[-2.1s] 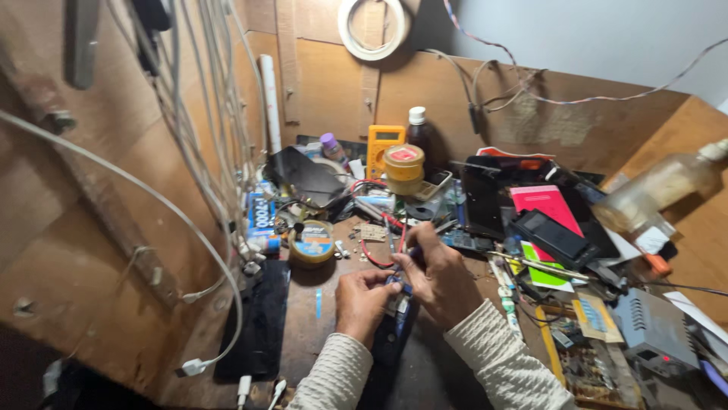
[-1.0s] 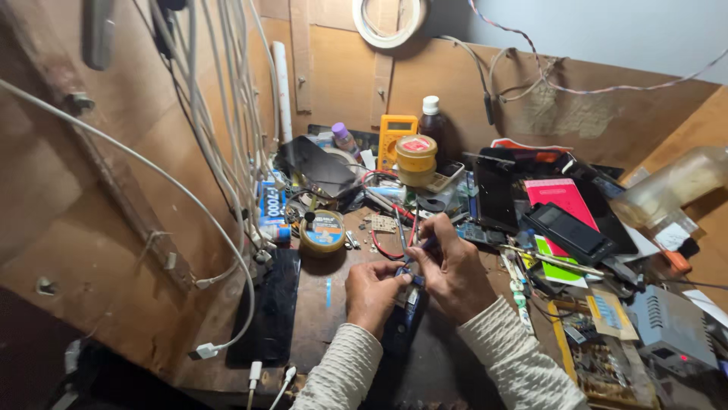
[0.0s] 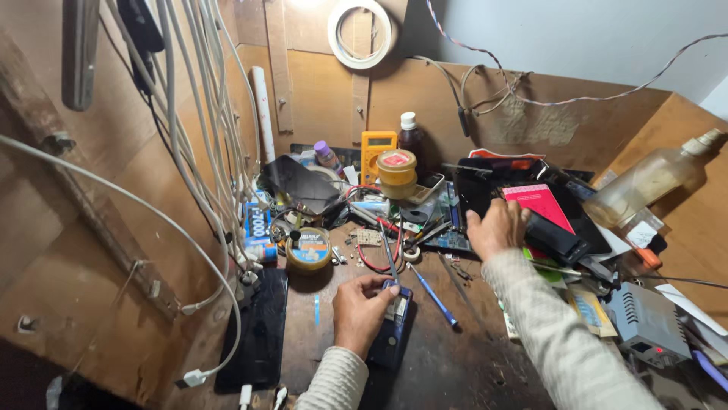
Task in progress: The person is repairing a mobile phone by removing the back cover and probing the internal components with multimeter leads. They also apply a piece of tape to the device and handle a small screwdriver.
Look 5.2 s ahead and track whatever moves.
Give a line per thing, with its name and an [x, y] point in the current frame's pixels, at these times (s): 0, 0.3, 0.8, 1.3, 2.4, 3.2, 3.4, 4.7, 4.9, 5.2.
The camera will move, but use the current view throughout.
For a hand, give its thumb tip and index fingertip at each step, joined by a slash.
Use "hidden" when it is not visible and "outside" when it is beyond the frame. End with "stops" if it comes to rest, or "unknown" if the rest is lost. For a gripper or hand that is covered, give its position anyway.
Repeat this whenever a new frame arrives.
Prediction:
blue keypad mobile phone: [392, 325] [391, 323] [392, 323] [394, 321] [393, 322] [402, 303] [411, 303] [409, 308] [414, 304] [415, 303]
small blue screwdriver: [433, 296] [433, 296] [433, 296] [433, 296] [433, 296] hidden hidden [450, 283] [444, 285] [466, 271]
left hand: [394, 289]/[388, 280] [393, 287]/[388, 280] [394, 287]/[389, 279] [394, 287]/[389, 280] [397, 290]/[393, 282] [396, 268]/[393, 260] [397, 265]/[398, 263] [384, 290]/[389, 279] [387, 287]/[393, 278] [392, 290]/[395, 275]
right hand: [468, 211]/[492, 204] [452, 213]/[480, 208] [450, 215]/[490, 203] [503, 196]/[502, 190] [514, 220]/[500, 216] [407, 278]/[412, 272] [411, 272]/[413, 266] [450, 303]/[470, 292] [455, 302]/[469, 298] [458, 274]/[465, 270]

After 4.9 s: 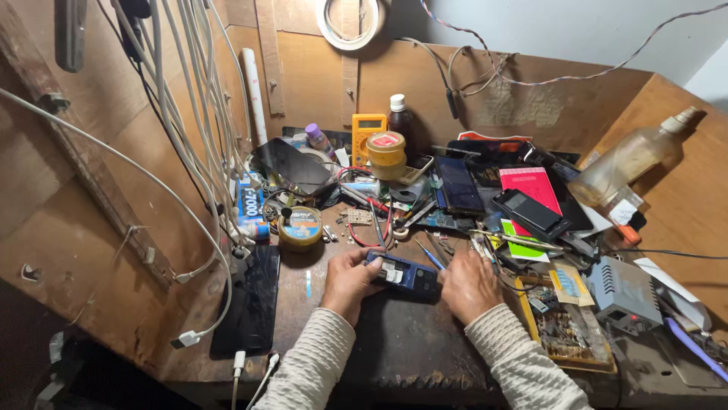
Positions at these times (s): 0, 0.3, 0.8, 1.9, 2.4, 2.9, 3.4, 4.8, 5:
small blue screwdriver: [435, 260] [453, 242] [401, 245] [379, 239] [379, 237] [372, 239] [371, 241] [383, 243] [383, 244]
right hand: [444, 275]/[458, 271] [446, 244]/[452, 240] [406, 243]/[404, 237] [375, 235]/[382, 228] [376, 240]/[386, 226] [369, 241]/[383, 230] [366, 240]/[382, 230] [385, 239]/[397, 234] [386, 240]/[392, 230]

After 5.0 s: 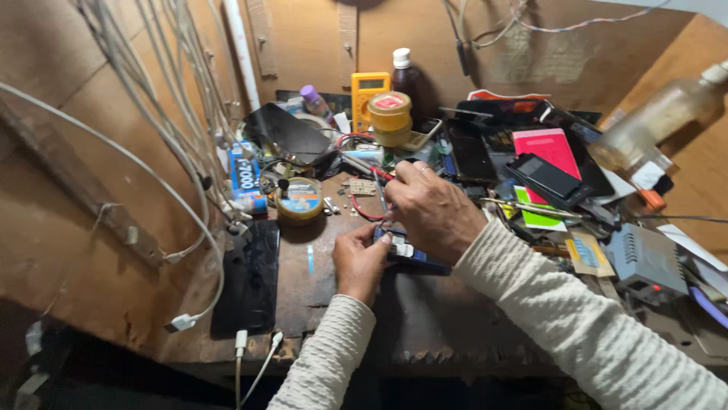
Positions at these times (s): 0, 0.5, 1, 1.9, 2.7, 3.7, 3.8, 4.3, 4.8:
blue keypad mobile phone: [408, 253] [410, 251] [410, 250] [410, 249] [408, 250] [416, 257] [416, 257] [394, 256] [393, 254]
small blue screwdriver: [389, 218] [385, 216] [385, 216] [387, 212] [387, 217] [477, 228] [483, 229] [478, 228] [462, 234]
left hand: [389, 236]/[389, 224] [389, 235]/[388, 222] [388, 235]/[386, 224] [388, 235]/[383, 224] [388, 235]/[384, 222] [431, 281]/[401, 250] [429, 280]/[402, 250] [373, 217]/[389, 224] [361, 222]/[385, 225]
right hand: [393, 213]/[399, 202] [391, 214]/[397, 200] [394, 208]/[396, 197] [391, 221]/[395, 204] [386, 214]/[401, 209] [475, 222]/[473, 223] [479, 222]/[481, 220] [479, 221]/[490, 208] [466, 231]/[477, 211]

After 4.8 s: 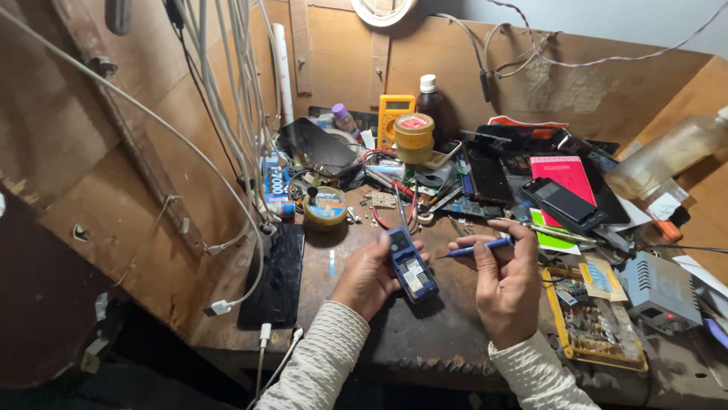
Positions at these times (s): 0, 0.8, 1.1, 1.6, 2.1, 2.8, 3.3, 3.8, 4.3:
small blue screwdriver: [478, 247] [466, 253] [460, 256] [444, 250] [449, 250] [448, 264] [424, 263] [419, 258] [418, 259]
left hand: [381, 231]/[403, 236] [409, 258]/[403, 238] [408, 258]/[403, 238] [409, 259]/[403, 241] [410, 260]/[405, 243] [396, 248]/[402, 238] stops
right hand: [481, 245]/[492, 226] [464, 251]/[475, 232] [459, 255]/[471, 235] [429, 252]/[448, 243] [432, 251]/[455, 240] [436, 266]/[444, 254] [413, 267]/[426, 257] [406, 260]/[422, 250] [407, 261]/[420, 249]

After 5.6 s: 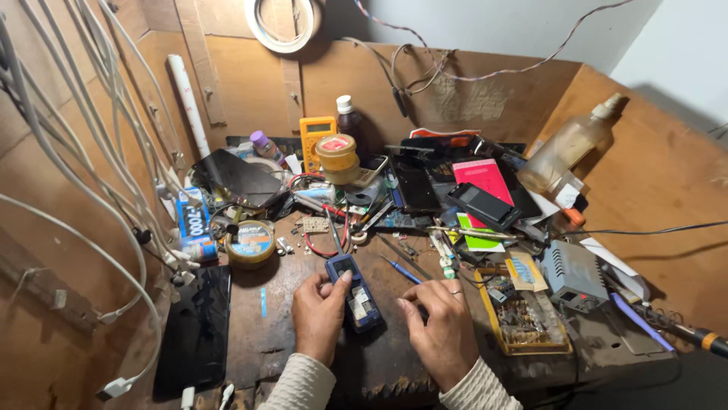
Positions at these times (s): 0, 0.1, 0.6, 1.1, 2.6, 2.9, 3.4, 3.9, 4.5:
blue keypad mobile phone: [355, 294] [355, 295] [354, 291] [357, 272] [352, 278] [353, 284] [351, 276] stops
left hand: [346, 275]/[342, 280] [347, 276]/[343, 280] [349, 277]/[347, 276] [349, 264]/[339, 245] [329, 261]/[335, 244] [319, 251]/[333, 247] [338, 260]/[330, 247] [338, 262]/[326, 244] [322, 247]/[325, 244]
right hand: [404, 305]/[411, 302] [405, 300]/[412, 299] [400, 298]/[406, 298] [394, 220]/[398, 218] [391, 263]/[388, 266] [394, 276]/[392, 280] [356, 299]/[377, 264] [350, 296]/[366, 271] [346, 302]/[366, 273]

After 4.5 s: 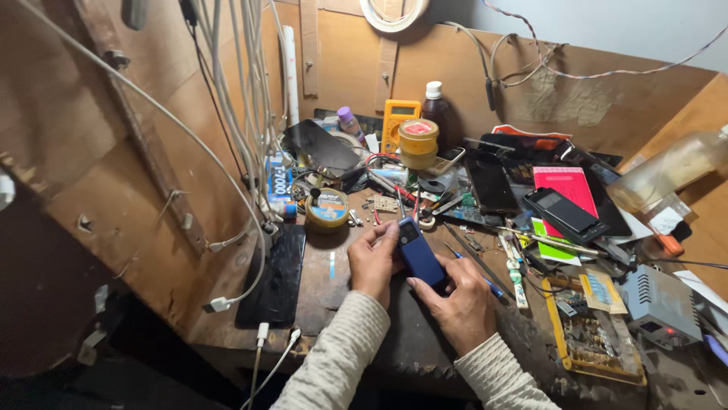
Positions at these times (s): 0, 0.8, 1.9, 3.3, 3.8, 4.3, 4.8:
blue keypad mobile phone: [420, 256] [413, 261] [418, 256] [394, 261] [394, 261] [404, 268] [403, 255]
white charging cable: [288, 350] [288, 350] [288, 350] [315, 331] [327, 296] [459, 245] [418, 345]
left hand: [393, 227]/[396, 225] [396, 226]/[399, 229] [375, 230]/[373, 219] [294, 353]/[284, 338] [306, 339]/[292, 295] [400, 246]/[378, 233] [395, 257]/[367, 249]
right hand: [412, 283]/[435, 259] [426, 269]/[426, 265] [418, 265]/[425, 258] [321, 323]/[326, 313] [341, 299]/[333, 304] [469, 224]/[448, 234] [406, 275]/[428, 259]

